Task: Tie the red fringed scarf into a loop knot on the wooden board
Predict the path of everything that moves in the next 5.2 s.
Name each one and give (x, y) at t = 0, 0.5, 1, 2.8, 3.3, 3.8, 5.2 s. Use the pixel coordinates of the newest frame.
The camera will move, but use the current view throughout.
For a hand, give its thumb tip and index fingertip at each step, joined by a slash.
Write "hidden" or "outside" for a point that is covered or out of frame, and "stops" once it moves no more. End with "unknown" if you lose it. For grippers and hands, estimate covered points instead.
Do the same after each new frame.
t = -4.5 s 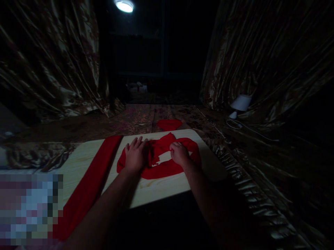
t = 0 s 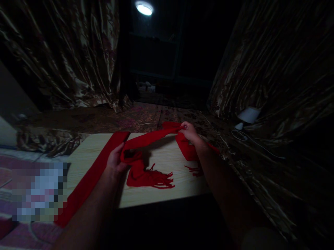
red fringed scarf: (154, 137) (159, 140) (167, 149) (158, 147) (158, 148) (154, 148) (159, 151)
right hand: (179, 131)/(181, 129) (187, 135)/(186, 135) (186, 145)/(180, 140) (171, 150)/(170, 150) (171, 150)/(170, 149) (171, 150)/(170, 149) (187, 152)/(184, 147)

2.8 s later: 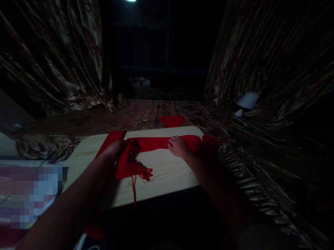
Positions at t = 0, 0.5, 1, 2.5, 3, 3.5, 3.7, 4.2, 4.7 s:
red fringed scarf: (156, 143) (155, 144) (152, 144) (157, 146) (158, 146) (157, 148) stops
right hand: (169, 145)/(169, 144) (169, 144)/(168, 144) (169, 144)/(168, 144) (186, 144)/(182, 140) (188, 144)/(185, 140) (185, 144)/(179, 142) (184, 145)/(177, 142) (179, 147)/(177, 143) (180, 148)/(177, 144)

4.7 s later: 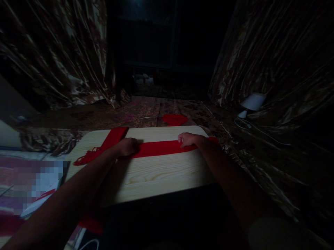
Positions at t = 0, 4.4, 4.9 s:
red fringed scarf: (159, 148) (151, 146) (157, 146)
left hand: (138, 150)/(136, 148) (116, 140)/(113, 137) (150, 149)/(149, 140)
right hand: (182, 148)/(180, 144) (179, 144)/(175, 135) (163, 154)/(163, 143)

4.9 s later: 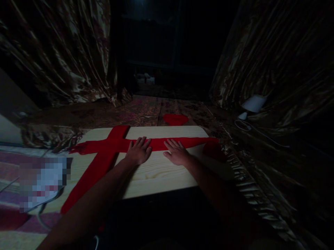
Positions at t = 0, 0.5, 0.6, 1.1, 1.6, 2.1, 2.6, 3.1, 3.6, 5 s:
red fringed scarf: (158, 144) (160, 144) (161, 144) (161, 144) (159, 143) (157, 142) (154, 138) (152, 134) (149, 134) (154, 134)
right hand: (164, 153)/(165, 142) (180, 144)/(182, 137) (181, 142)/(184, 136) (181, 142)/(185, 136) (181, 142)/(186, 136) (169, 153)/(170, 142) (156, 153)/(158, 140) (148, 146)/(151, 135) stops

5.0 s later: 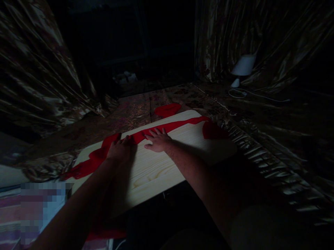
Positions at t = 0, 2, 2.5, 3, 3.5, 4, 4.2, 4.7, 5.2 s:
red fringed scarf: (146, 134) (159, 127) (158, 124) (153, 130) (153, 131) (151, 134) (154, 133) (157, 132) (162, 129)
left hand: (128, 150)/(129, 148) (129, 116)/(137, 119) unknown
right hand: (144, 147)/(145, 135) (143, 142)/(139, 133) (152, 158)/(148, 154) (161, 173)/(158, 168) (156, 143)/(161, 144) (157, 136)/(150, 126) (151, 138)/(142, 134) (176, 129)/(174, 128) unknown

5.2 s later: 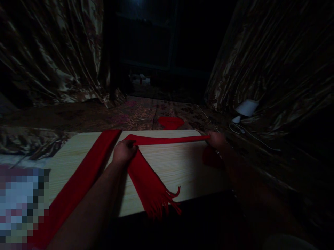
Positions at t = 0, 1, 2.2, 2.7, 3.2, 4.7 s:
left hand: (136, 146)/(135, 142) (136, 146)/(134, 143) (137, 146)/(134, 142) (138, 146)/(134, 143) (138, 146)/(134, 142) (142, 150)/(140, 140)

